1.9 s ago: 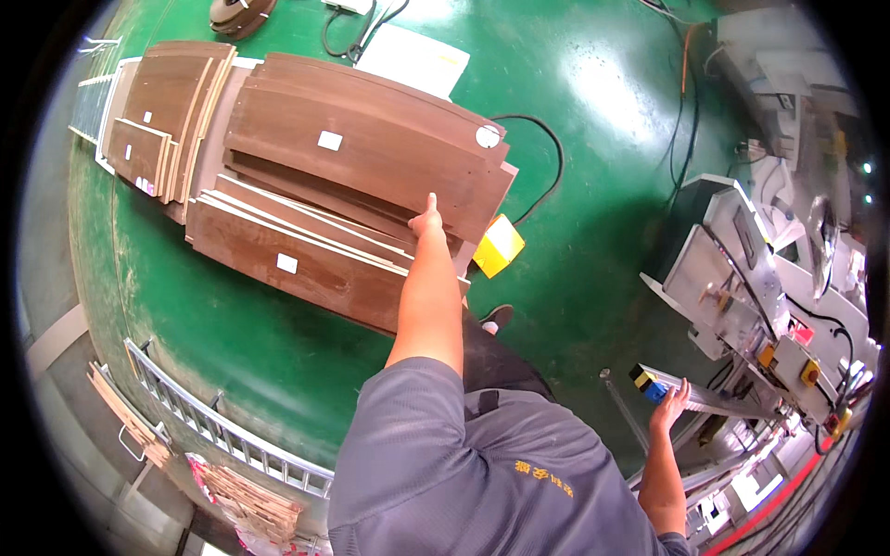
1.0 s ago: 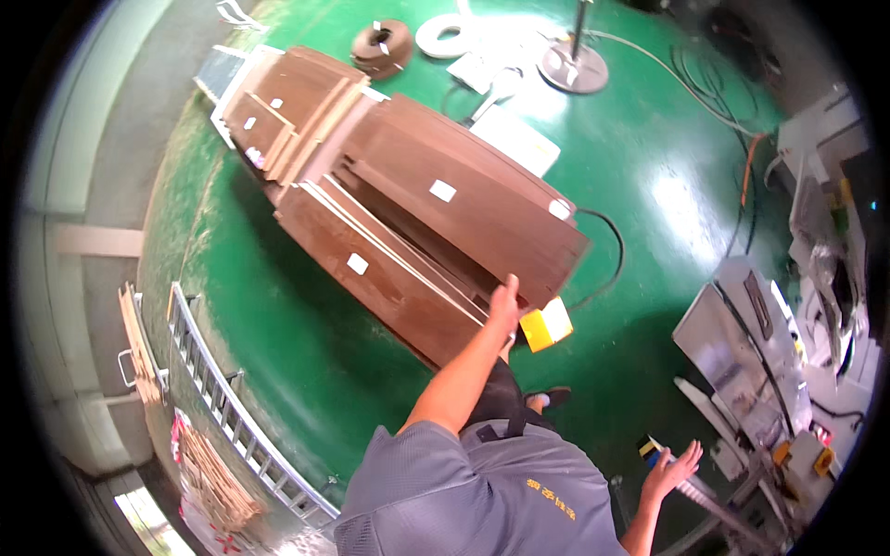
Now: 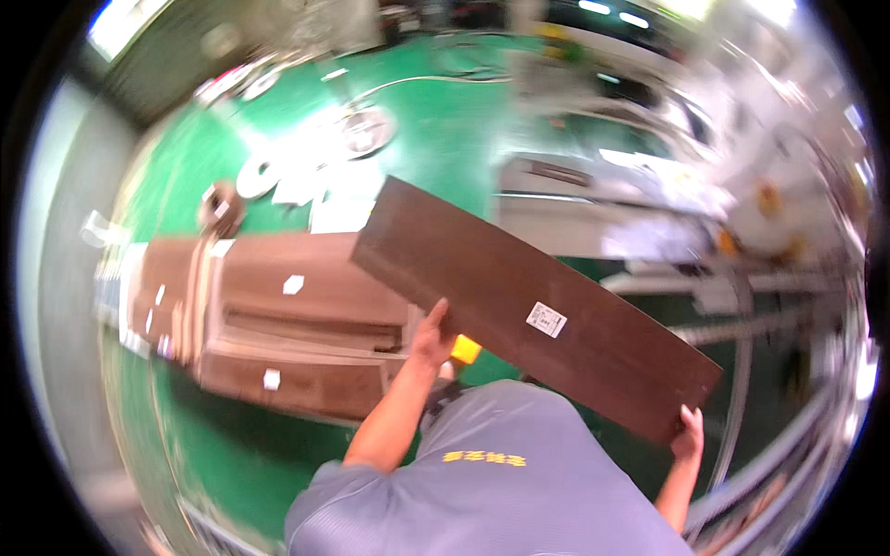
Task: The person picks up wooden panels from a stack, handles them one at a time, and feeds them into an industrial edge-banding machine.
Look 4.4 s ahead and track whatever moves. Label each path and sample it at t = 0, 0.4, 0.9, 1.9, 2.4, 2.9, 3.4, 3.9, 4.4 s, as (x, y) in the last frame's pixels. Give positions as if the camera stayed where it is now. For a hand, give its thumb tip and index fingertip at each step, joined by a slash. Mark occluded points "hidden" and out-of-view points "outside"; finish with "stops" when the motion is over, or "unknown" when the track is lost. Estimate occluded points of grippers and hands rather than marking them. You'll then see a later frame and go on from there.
long brown wooden panel: (535, 309) (712, 377) (746, 354) (782, 333) (782, 352) (782, 352) hidden hidden hidden
long brown wooden panel: (306, 284) (306, 284) (306, 284) (306, 284) (306, 284) (306, 284) (294, 297) (388, 348) (640, 388)
left hand: (444, 301)/(455, 292) (611, 307)/(609, 311) (648, 277)/(639, 293) (718, 281)/(706, 291) (615, 336)/(614, 320) (410, 329)/(412, 330) (423, 311)/(430, 317) (375, 350)/(392, 332) (583, 400)/(585, 384)
right hand: (683, 408)/(675, 395) (628, 505)/(616, 497) (652, 474)/(645, 470) (714, 449)/(703, 446) (603, 433)/(602, 439) (579, 375)/(573, 373) (528, 357)/(523, 348) (577, 318)/(570, 311) (702, 441)/(693, 437)

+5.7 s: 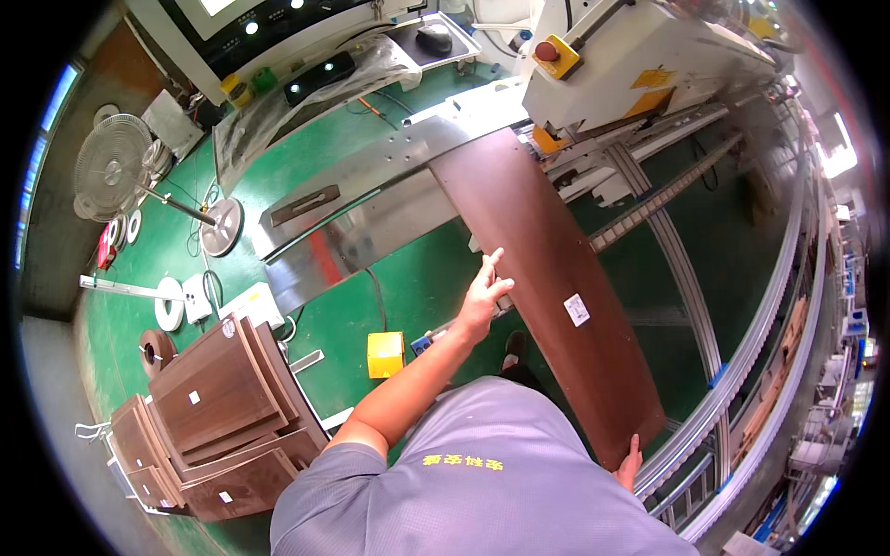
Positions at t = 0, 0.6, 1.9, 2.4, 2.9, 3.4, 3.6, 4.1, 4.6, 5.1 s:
long brown wooden panel: (560, 292) (625, 256) (759, 212) (759, 212) (759, 212) (759, 212) (759, 212) hidden hidden hidden
long brown wooden panel: (234, 493) (234, 493) (244, 491) (279, 509) (328, 469) (480, 341) (529, 317) (554, 284) (594, 253) (644, 228)
left hand: (508, 283)/(498, 252) (571, 242)/(563, 218) (311, 478)/(315, 479) (374, 463)/(379, 453) (321, 480)/(319, 464) (393, 300)/(395, 290) (456, 261)/(450, 251) (516, 259)/(494, 229) (568, 244)/(556, 217) (622, 205)/(611, 187)
right hand: (636, 435)/(632, 431) (668, 400)/(664, 402) (449, 379)/(424, 355) (322, 434)/(305, 411) (414, 337)/(442, 321) (585, 342)/(596, 353) (605, 353)/(609, 368) (619, 333)/(618, 350) (650, 309)/(648, 326) (683, 271)/(680, 286)

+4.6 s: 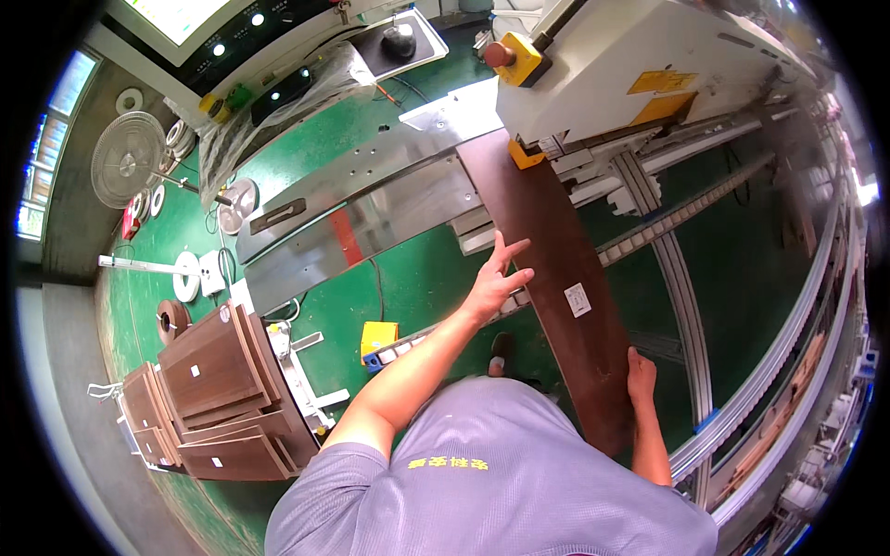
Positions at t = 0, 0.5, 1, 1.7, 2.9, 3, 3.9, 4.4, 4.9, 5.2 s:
long brown wooden panel: (565, 288) (639, 260) (687, 243) hidden hidden hidden hidden hidden hidden hidden
long brown wooden panel: (227, 459) (227, 459) (227, 459) (228, 458) (305, 441) (318, 436) (542, 320) (621, 273) (658, 249) (676, 281)
left hand: (532, 276)/(528, 242) (613, 233)/(605, 209) (315, 316)/(293, 313) (292, 454)/(304, 451) (292, 371)/(315, 346) (300, 358)/(327, 334) (485, 228)/(483, 245) (551, 207)/(538, 214) (580, 194)/(567, 198) (319, 321)/(309, 322)
right hand: (633, 349)/(630, 364) (684, 308)/(680, 323) (616, 311)/(631, 287) (337, 418)/(336, 411) (515, 386)/(543, 365) (518, 389)/(546, 373) (609, 372)/(607, 386) (657, 346)/(653, 359) (689, 287)/(706, 275) (611, 308)/(623, 284)

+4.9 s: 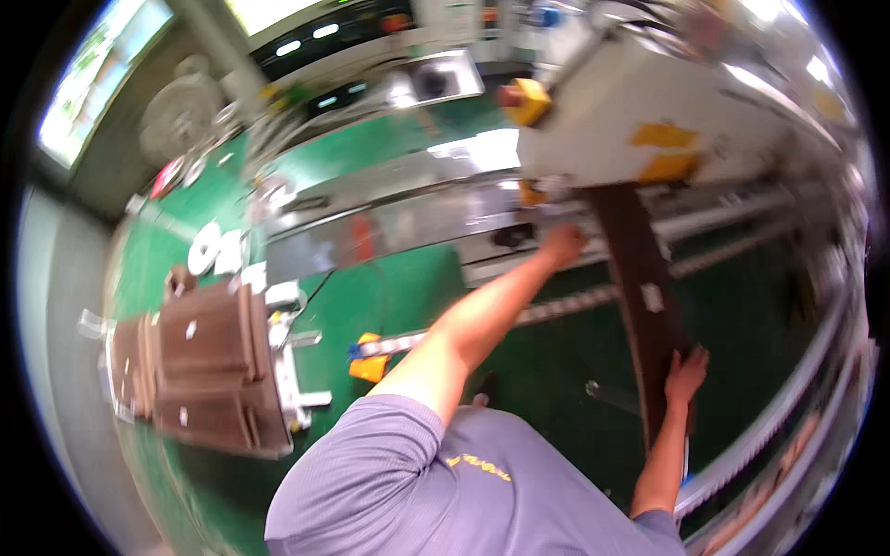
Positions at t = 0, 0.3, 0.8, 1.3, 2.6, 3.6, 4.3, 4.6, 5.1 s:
long brown wooden panel: (649, 299) (653, 317) (653, 317) hidden hidden hidden hidden hidden hidden
long brown wooden panel: (196, 418) (196, 418) (199, 400) (207, 410) (475, 363) (580, 323) (667, 297) (676, 310) hidden
left hand: (590, 243)/(577, 245) (325, 299)/(315, 298) (260, 417)/(265, 421) (317, 398)/(320, 392) (461, 288)/(461, 296) (550, 265)/(543, 264) (555, 247)/(550, 243) (244, 364)/(248, 370) (235, 409)/(241, 428)
right hand: (681, 352)/(699, 342) (599, 356)/(614, 335) (410, 349)/(401, 335) (265, 346)/(271, 326) (573, 425)/(571, 441) (637, 403)/(631, 421) (672, 328)/(690, 319) (532, 329)/(548, 297) (361, 369)/(360, 335)

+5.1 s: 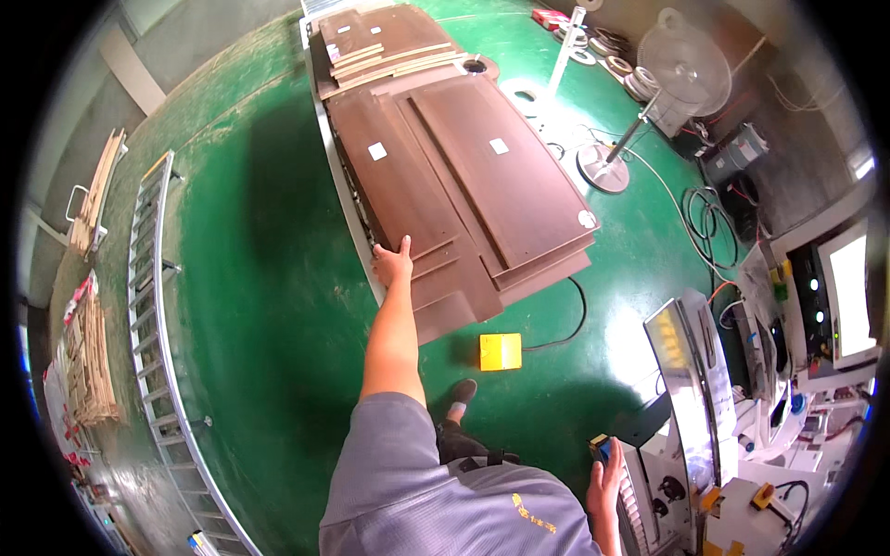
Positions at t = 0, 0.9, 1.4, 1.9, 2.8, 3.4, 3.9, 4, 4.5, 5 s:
brown wooden panel: (388, 167) (467, 294) (643, 460) (652, 529) outside outside outside outside hidden hidden
brown wooden panel: hidden (388, 177) (388, 177) (388, 177) (388, 177) (388, 177) (388, 177) (389, 183) (390, 201) (501, 330)
left hand: (404, 237)/(376, 246) (492, 363)/(502, 363) (596, 368)/(598, 370) (651, 485)/(660, 460) (663, 533)/(671, 521) (689, 473)/(695, 457) (406, 247)/(374, 256) (409, 255)/(374, 251) (395, 284)/(376, 266) (465, 338)/(480, 339)
right hand: (596, 462)/(616, 440) (563, 336)/(570, 357) (615, 531)/(601, 542) outside outside outside (597, 504)/(610, 490) (592, 495)/(603, 480) (553, 434)/(560, 416) (609, 411)/(603, 408)

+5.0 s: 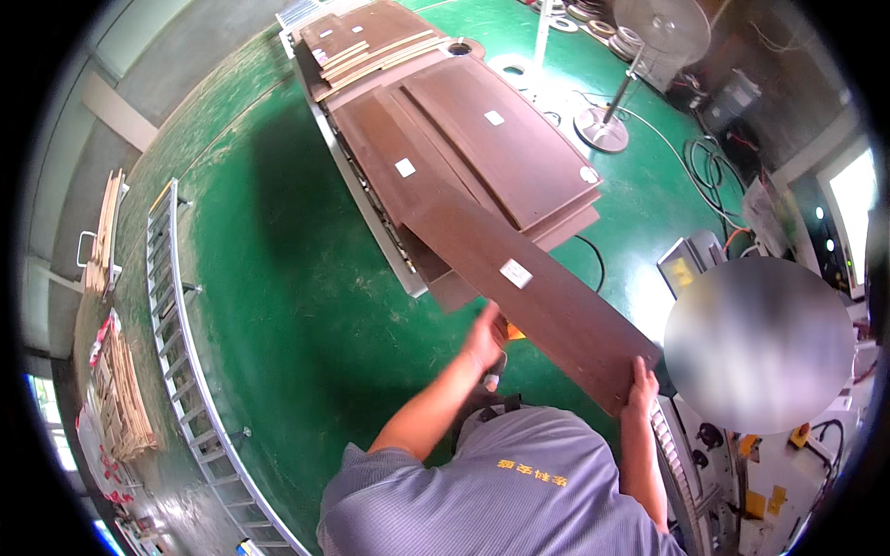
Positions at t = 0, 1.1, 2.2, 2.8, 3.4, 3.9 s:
brown wooden panel: (526, 285) (691, 479) (685, 519) (714, 537) hidden hidden
notched brown wooden panel: (414, 181) (414, 181) (414, 181) (408, 184) (474, 211) (569, 276)
left hand: (493, 302)/(508, 301) (692, 426)/(681, 425) (706, 469)/(704, 462) (419, 260)/(409, 277) (529, 320)/(534, 316) (504, 257)/(528, 257)
right hand: (639, 358)/(633, 356) (568, 546)/(566, 537) outside (653, 425)/(670, 408) (567, 297)/(553, 298) (655, 381)/(659, 369)

